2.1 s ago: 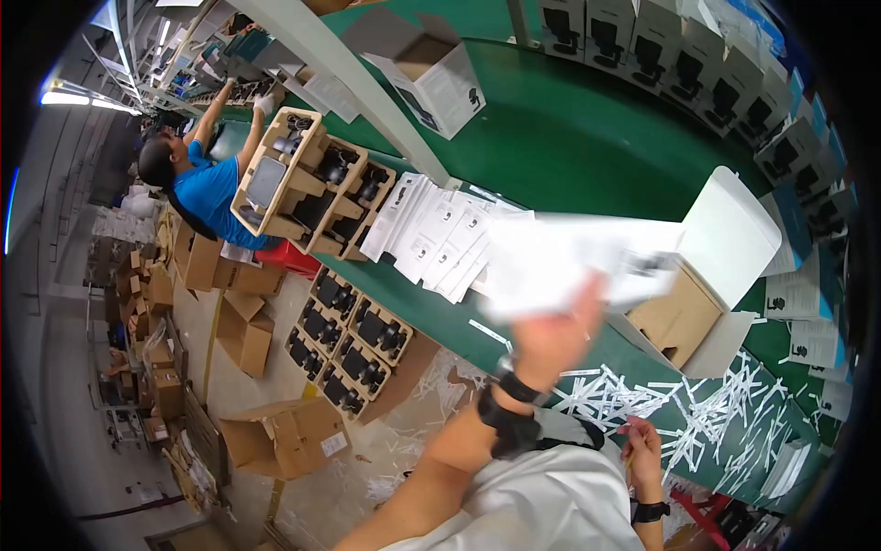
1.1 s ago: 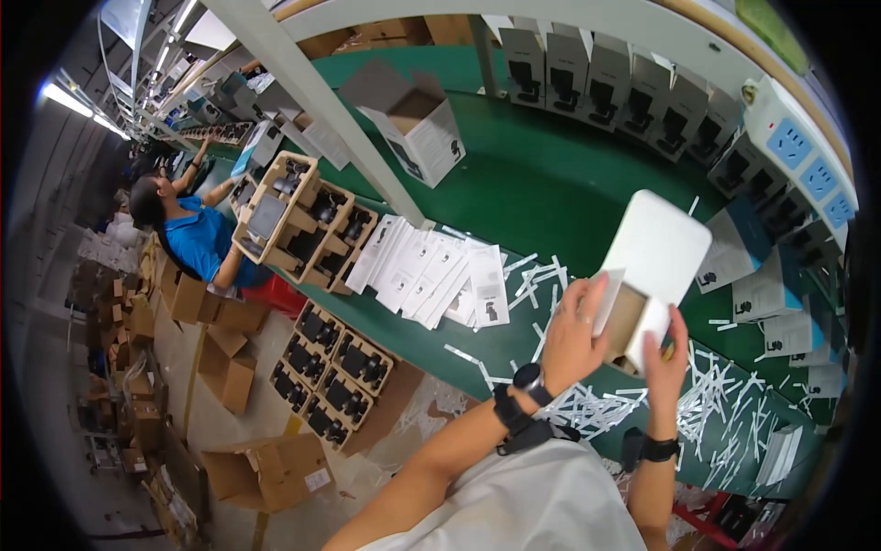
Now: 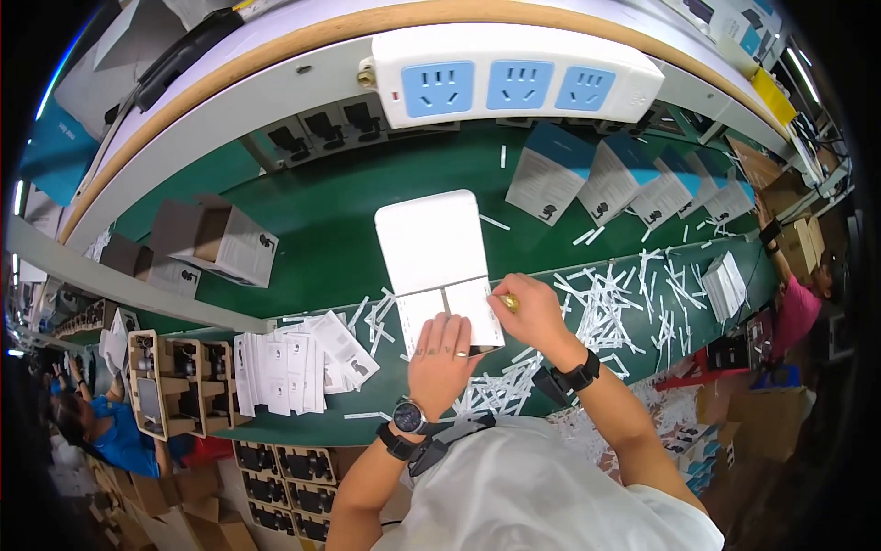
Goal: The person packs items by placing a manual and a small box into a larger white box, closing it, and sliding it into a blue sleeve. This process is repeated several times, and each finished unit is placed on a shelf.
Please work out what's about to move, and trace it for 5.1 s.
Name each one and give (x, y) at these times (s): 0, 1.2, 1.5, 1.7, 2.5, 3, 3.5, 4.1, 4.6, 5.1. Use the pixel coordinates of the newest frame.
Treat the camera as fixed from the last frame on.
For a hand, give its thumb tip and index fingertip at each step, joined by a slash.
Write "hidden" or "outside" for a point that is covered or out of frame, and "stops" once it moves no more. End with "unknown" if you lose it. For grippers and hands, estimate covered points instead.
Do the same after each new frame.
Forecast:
white product box with blue lid: (443, 300) (453, 305) (452, 333) (446, 334) (445, 319) (447, 311) (472, 302) (570, 167) (583, 169) (576, 172)
white product box with blue lid: (223, 242) (223, 242) (223, 242) (223, 242) (223, 242) (223, 242) (223, 242) (276, 251) (403, 246) (513, 286)
small yellow pick tool: (508, 300) (535, 235) (489, 292) (452, 335) hidden hidden hidden hidden hidden hidden
left hand: (475, 356)/(466, 322) (474, 369)/(476, 326) (463, 374)/(457, 346) (450, 367)/(446, 349) (443, 363)/(429, 335) (446, 371)/(444, 330) (434, 353)/(425, 293) (271, 226)/(257, 228) (374, 281)/(373, 260) (515, 384)/(520, 369)
right hand: (491, 299)/(500, 296) (550, 192)/(515, 205) (454, 322)/(445, 329) (440, 344)/(444, 331) (507, 357)/(510, 319) (493, 358)/(484, 345) (451, 359)/(448, 299) (535, 190)/(560, 171) (531, 169)/(550, 159) (618, 333)/(616, 337)

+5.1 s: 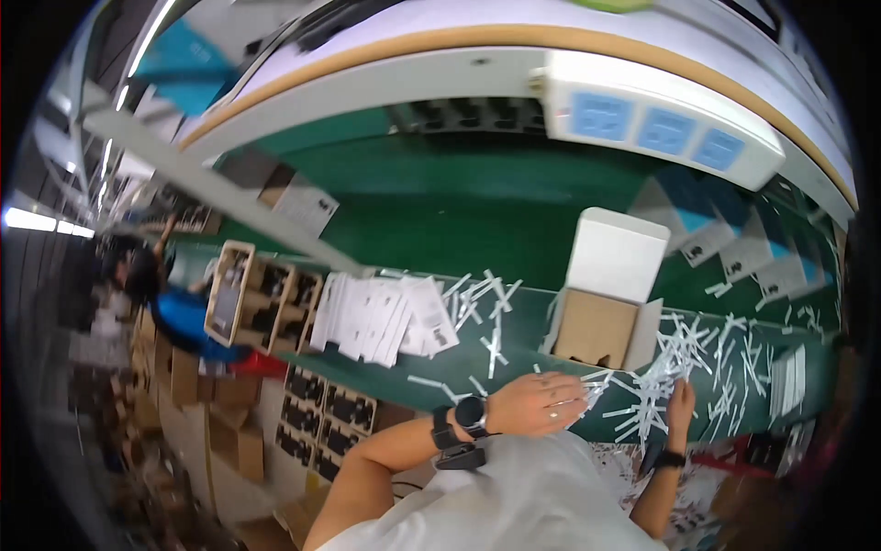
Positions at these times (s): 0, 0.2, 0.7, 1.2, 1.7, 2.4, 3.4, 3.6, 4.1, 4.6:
white product box with blue lid: (604, 310) (604, 310) (604, 310) (604, 310) (596, 304) (593, 303) (596, 300) (598, 304) (592, 337) (594, 334)
small yellow pick tool: hidden hidden (608, 390) hidden hidden (623, 330) (580, 307) (679, 297) (605, 343) (605, 354)
left hand: (567, 403)/(577, 390) (430, 324)/(419, 314) (425, 306)/(418, 314) (554, 339)/(538, 312) (591, 384)/(612, 337) (586, 366)/(602, 336) (583, 371)/(597, 348) (591, 375)/(608, 341) (576, 368)/(579, 351) (572, 367)/(576, 355)
right hand: (675, 384)/(672, 386) (636, 406)/(638, 404) (598, 388)/(602, 379) (606, 386)/(609, 379) (617, 357)/(616, 340) (612, 320)/(621, 323) (560, 307)/(572, 303) (717, 264)/(671, 264) (597, 344)/(598, 339) (596, 351)/(597, 343)

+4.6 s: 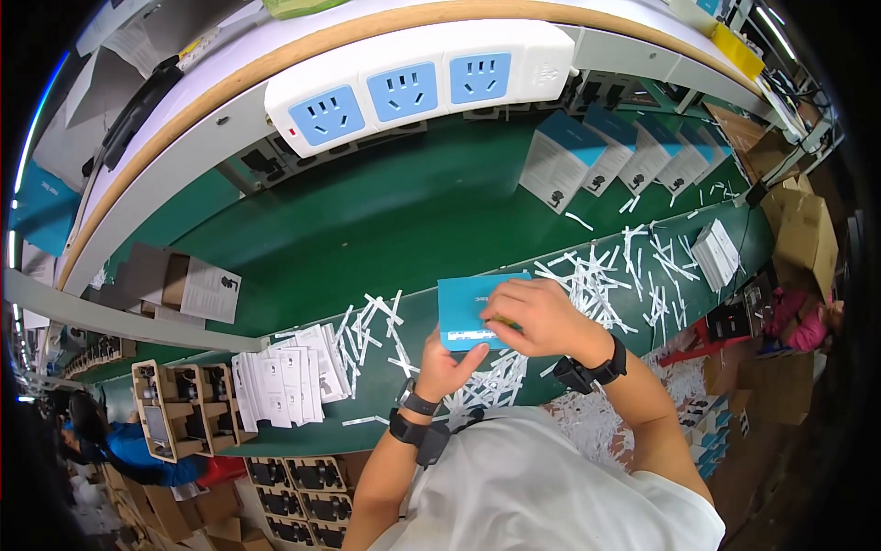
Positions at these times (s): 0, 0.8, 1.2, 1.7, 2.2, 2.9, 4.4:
white product box with blue lid: (485, 311) (484, 310) (478, 299) (480, 300) (479, 303) (478, 301) (562, 173)
white product box with blue lid: (193, 285) (193, 285) (193, 285) (193, 285) (193, 285) (193, 285) (481, 308)
left hand: (483, 349)/(482, 335) (480, 350)/(480, 337) (464, 333)/(425, 303) (466, 346)/(466, 324) (498, 351)/(506, 312) (455, 334)/(453, 271) (458, 387)/(458, 380)
right hand: (496, 326)/(493, 318) (492, 337)/(490, 329) (574, 285)/(590, 266) (525, 327)/(528, 310) (530, 346)/(514, 328) (508, 346)/(506, 283) (532, 323)/(528, 321)

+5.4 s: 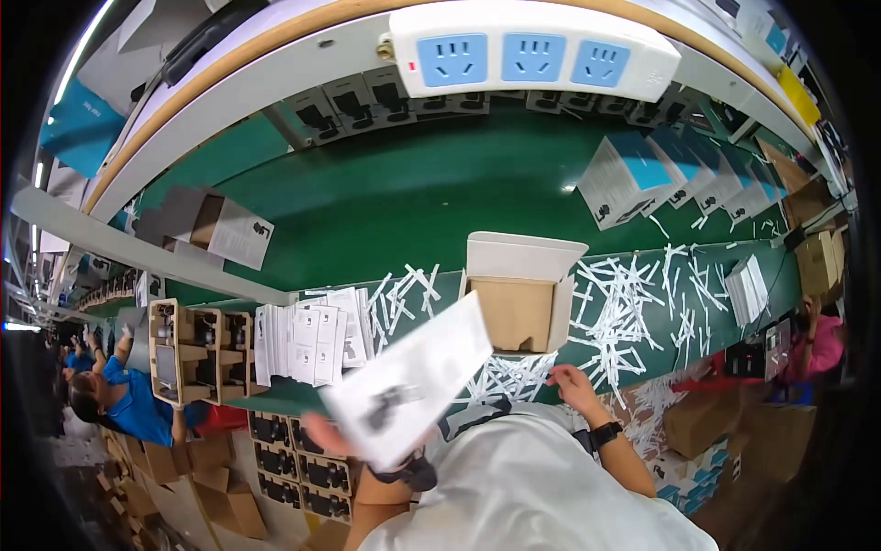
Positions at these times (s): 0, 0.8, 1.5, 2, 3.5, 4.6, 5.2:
white product box with blue lid: (515, 303) (500, 305) (500, 304) (506, 302) (506, 324) stops
left hand: (351, 402)/(330, 369) (512, 365)/(521, 321) (510, 358)/(518, 329) (508, 367)/(513, 341) (479, 360)/(483, 346) (474, 358)/(482, 332) (460, 355)/(450, 302)
right hand: (557, 370)/(551, 371) (562, 345)/(552, 320) (524, 308)/(533, 308) (478, 302)/(490, 299) (546, 306)/(541, 280) (574, 292)/(585, 271) (586, 341)/(603, 303)

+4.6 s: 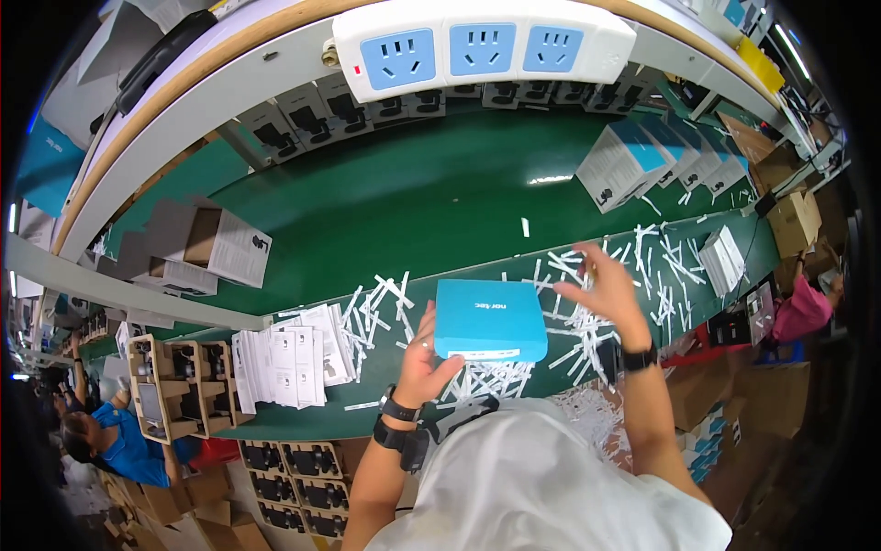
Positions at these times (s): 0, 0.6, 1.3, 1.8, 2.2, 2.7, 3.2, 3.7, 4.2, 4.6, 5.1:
white product box with blue lid: (489, 320) (504, 316) (505, 305) (512, 291) (519, 293) (507, 284) (518, 172) (548, 170) stops
white product box with blue lid: (223, 245) (223, 245) (223, 245) (223, 245) (223, 245) (223, 245) (223, 247) (269, 208) (422, 279) (434, 289) (434, 289)
left hand: (466, 360)/(470, 332) (451, 358)/(434, 304) (448, 367)/(456, 338) (493, 365)/(512, 322) (484, 360)/(502, 317) (466, 348)/(460, 276) (248, 230)/(245, 230) (347, 233)/(343, 208) (481, 317)/(481, 301) (374, 382)/(371, 375) (252, 374)/(249, 369)
right hand: (560, 280)/(568, 258) (576, 328)/(590, 288) (522, 357)/(526, 332) (526, 358)/(518, 342) (505, 359)/(505, 300) (505, 344)/(500, 291) (551, 173)/(566, 150) (565, 292)/(571, 278) (536, 348)/(534, 341) (536, 350)/(532, 351) (545, 381)/(540, 380)

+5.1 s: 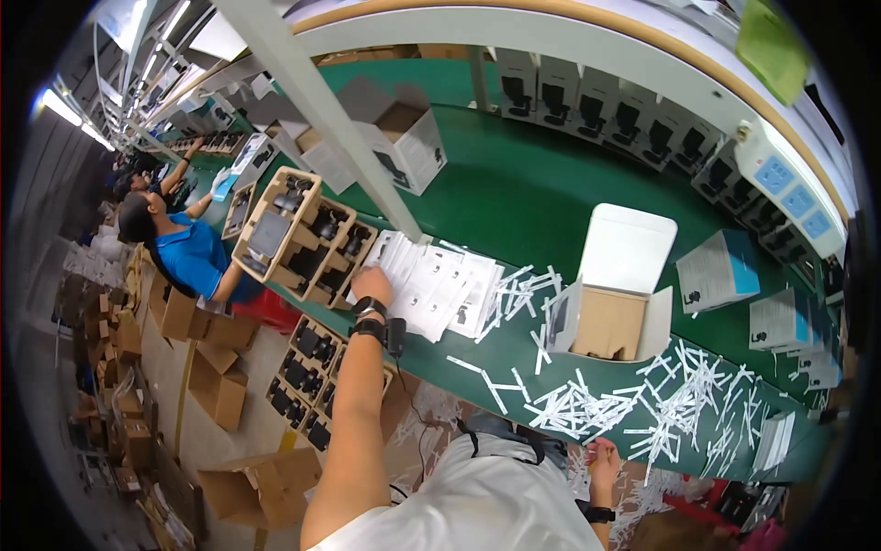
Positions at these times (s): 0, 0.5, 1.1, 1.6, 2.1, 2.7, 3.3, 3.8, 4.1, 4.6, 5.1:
white product box with blue lid: (613, 309) (613, 309) (610, 301) (612, 301) (612, 308) (609, 303) (614, 310) (608, 335) (606, 338) (604, 335) (604, 331)
white paper manual: (381, 264) (446, 313) hidden hidden hidden hidden hidden hidden hidden hidden hidden
small yellow pick tool: hidden hidden hidden hidden (658, 341) (666, 318) (673, 296) (617, 339) (612, 348) (605, 346) (599, 344)
left hand: (373, 274)/(372, 269) (456, 311)/(440, 291) (562, 336)/(549, 298) (594, 373)/(618, 334) (593, 377)/(617, 337) (595, 375)/(604, 349) (597, 379)/(618, 339) (579, 371)/(587, 350) (577, 369)/(586, 351) (576, 359)/(584, 341) (574, 365)/(583, 348)
right hand: (603, 442)/(599, 438) (605, 424)/(600, 421) (637, 352)/(650, 324) (659, 340)/(648, 338) (653, 332)/(656, 332) (587, 304)/(595, 303) (702, 269)/(673, 270) (599, 338)/(611, 333) (591, 357)/(602, 344) (682, 333)/(687, 325) (587, 346)/(595, 340)

